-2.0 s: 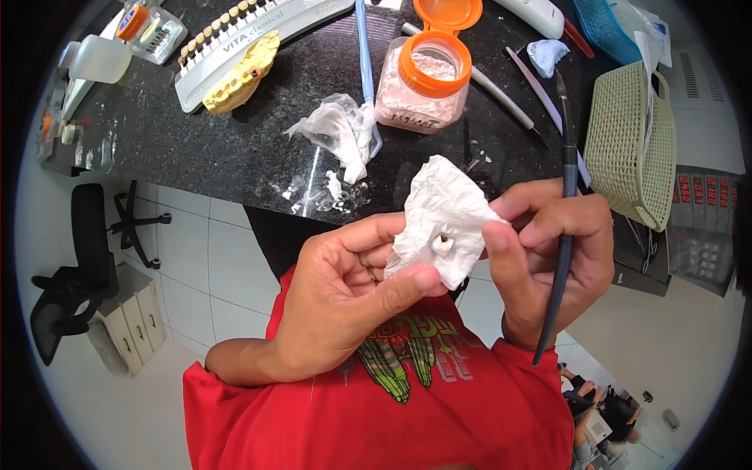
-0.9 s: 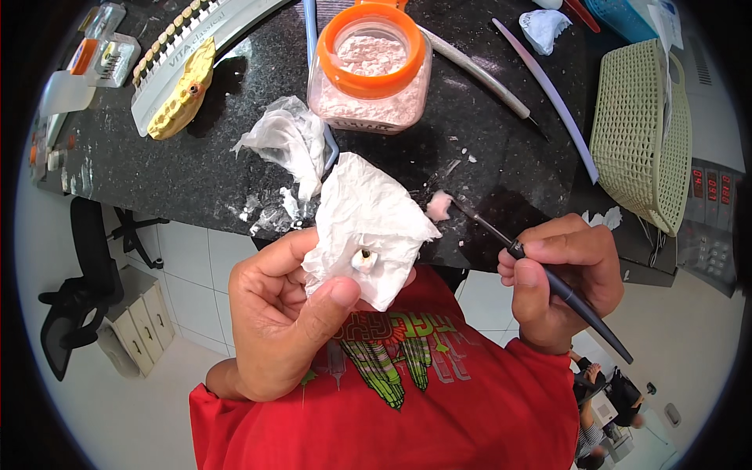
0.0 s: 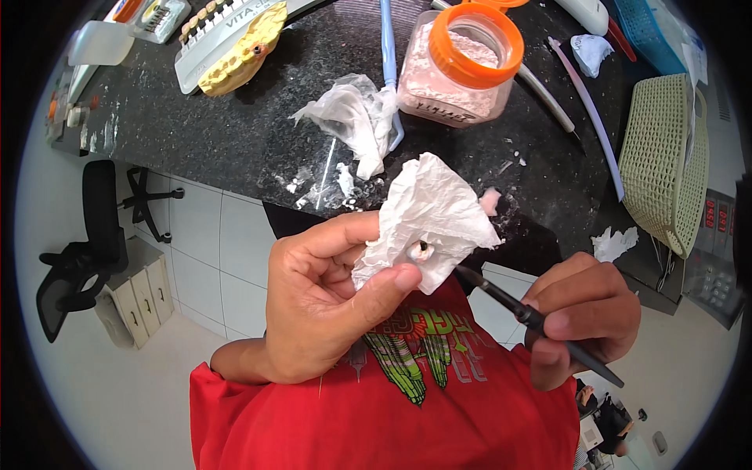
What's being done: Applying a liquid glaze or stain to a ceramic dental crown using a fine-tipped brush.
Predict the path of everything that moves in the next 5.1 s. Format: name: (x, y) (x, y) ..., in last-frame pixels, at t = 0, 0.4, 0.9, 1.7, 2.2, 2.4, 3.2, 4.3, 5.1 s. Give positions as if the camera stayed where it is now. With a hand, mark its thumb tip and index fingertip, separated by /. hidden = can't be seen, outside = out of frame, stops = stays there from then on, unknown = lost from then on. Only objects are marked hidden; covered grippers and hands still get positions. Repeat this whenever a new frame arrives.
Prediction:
black fine-tipped brush: (541, 324) (530, 315) (529, 316) (528, 316) (530, 314) (526, 315) (526, 316) (572, 282) (574, 302)
white paper tissue: (428, 220) (431, 220) (433, 220) (436, 221) (436, 222) (436, 221) hidden (390, 190) (393, 193)
small ceramic dental crown: (422, 250) (425, 251) (426, 252) (427, 253) (427, 254) (427, 254) hidden (403, 216) (408, 217)
right hand: (514, 331)/(547, 322) (498, 325)/(534, 308) (497, 326)/(531, 311) (496, 325)/(529, 309) (496, 326)/(529, 309) (493, 325)/(526, 309) (497, 325)/(524, 310) (545, 270)/(566, 253) (545, 318)/(578, 302)

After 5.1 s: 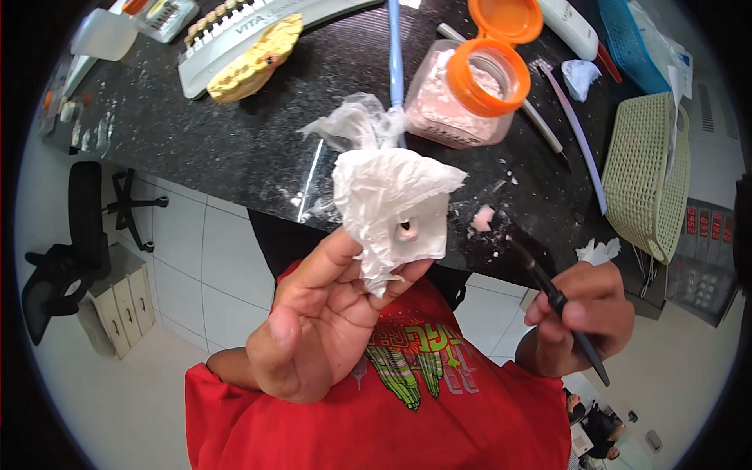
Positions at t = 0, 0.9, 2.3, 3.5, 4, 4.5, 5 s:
black fine-tipped brush: (560, 305) (504, 309) (504, 304) hidden hidden (529, 278) (609, 288)
white paper tissue: (392, 208) hidden (393, 205) (383, 211) (326, 234) (257, 218) (333, 236)
small ceramic dental crown: (407, 230) hidden (403, 228) (390, 230) (340, 250) (271, 232) (346, 256)
right hand: (534, 322)/(565, 305) (471, 309)/(502, 294) (470, 309)/(504, 290) unknown

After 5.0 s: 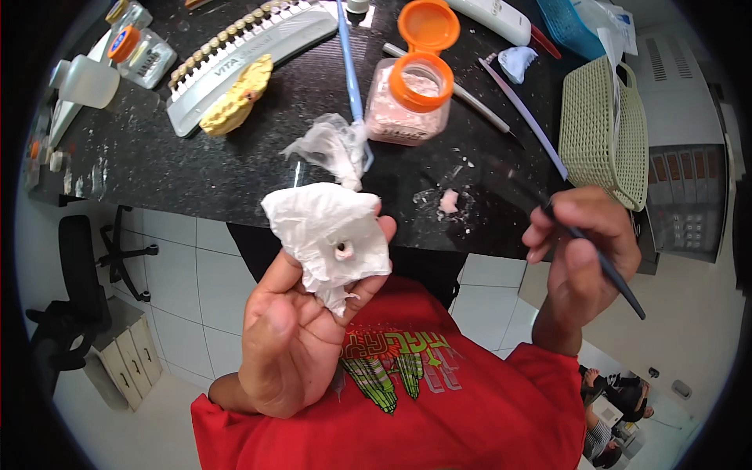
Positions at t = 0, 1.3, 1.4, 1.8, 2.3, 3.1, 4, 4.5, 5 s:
black fine-tipped brush: (580, 239) (519, 274) (502, 280) (504, 279) (504, 279) (506, 278) (503, 282) (502, 282) (494, 293)
white paper tissue: (329, 235) (388, 221) (387, 222) (392, 222) (394, 222) hidden hidden hidden hidden
small ceramic dental crown: (343, 250) (397, 239) (398, 240) (402, 242) (403, 242) hidden hidden hidden hidden
left hand: (277, 302)/(329, 203) (342, 279)/(382, 207) (341, 279)/(385, 210) stops
right hand: (566, 240)/(566, 204) (506, 308)/(526, 278) (488, 299)/(507, 271) (487, 291)/(505, 267) (491, 289)/(507, 269) (493, 289)/(507, 267) (490, 293)/(504, 271) (488, 293)/(504, 273) (479, 314)/(496, 292)

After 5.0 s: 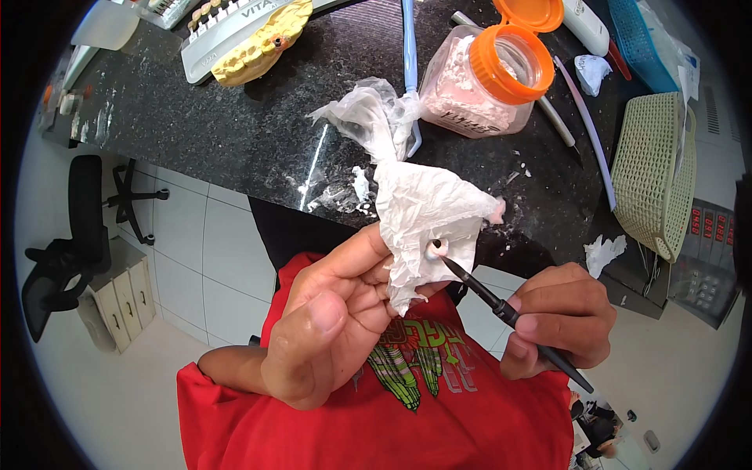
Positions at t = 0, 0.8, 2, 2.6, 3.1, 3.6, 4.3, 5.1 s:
black fine-tipped brush: (518, 322) (519, 319) (524, 319) (569, 332) (587, 258) (623, 285) (592, 269) (575, 266)
white paper tissue: hidden (431, 225) hidden (430, 225) (464, 264) (466, 249) (464, 241) (461, 231)
small ceramic dental crown: hidden (436, 251) hidden (436, 251) (463, 288) (460, 274) (461, 267) (455, 265)
right hand: (497, 340)/(521, 323) (497, 326)/(523, 318) (504, 325)/(527, 317) (520, 346)/(547, 324) (489, 289)/(536, 215) (504, 290)/(560, 235) (447, 307)/(536, 301) (429, 287)/(522, 276)

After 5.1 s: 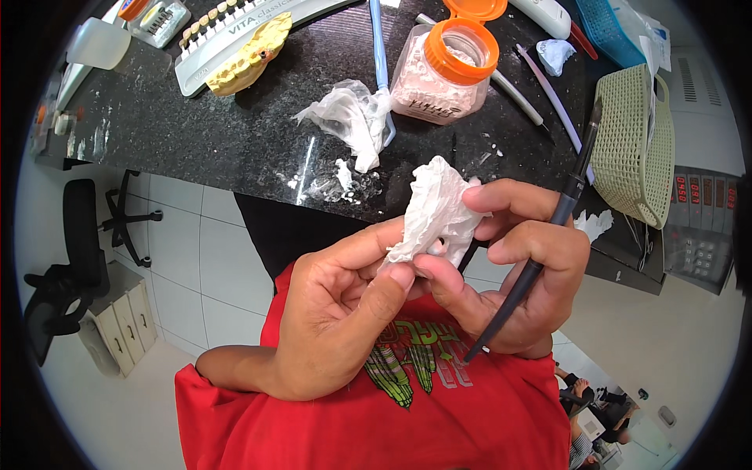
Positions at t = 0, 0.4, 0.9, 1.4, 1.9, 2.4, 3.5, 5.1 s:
black fine-tipped brush: (552, 233) (559, 241) (599, 244) (557, 257) (555, 259) (530, 290) (510, 301) (504, 301)
white paper tissue: (438, 213) (430, 216) (414, 203) (412, 197) (415, 194) (423, 194) stops
small ceramic dental crown: (437, 246) (439, 246) (423, 234) (411, 228) (413, 227) (424, 225) stops
left hand: (404, 268)/(428, 219) (401, 266)/(419, 211) (401, 247)/(395, 188) (394, 239)/(391, 191) (398, 236)/(393, 191) (408, 237)/(402, 187) (414, 237)/(410, 195) (412, 237)/(408, 194)
right hand: (415, 270)/(500, 245) (425, 270)/(513, 246) (622, 323)/(610, 209) (526, 240)/(544, 227) (526, 247)/(543, 235) (509, 301)/(538, 285) (482, 318)/(510, 294) (474, 321)/(502, 297)

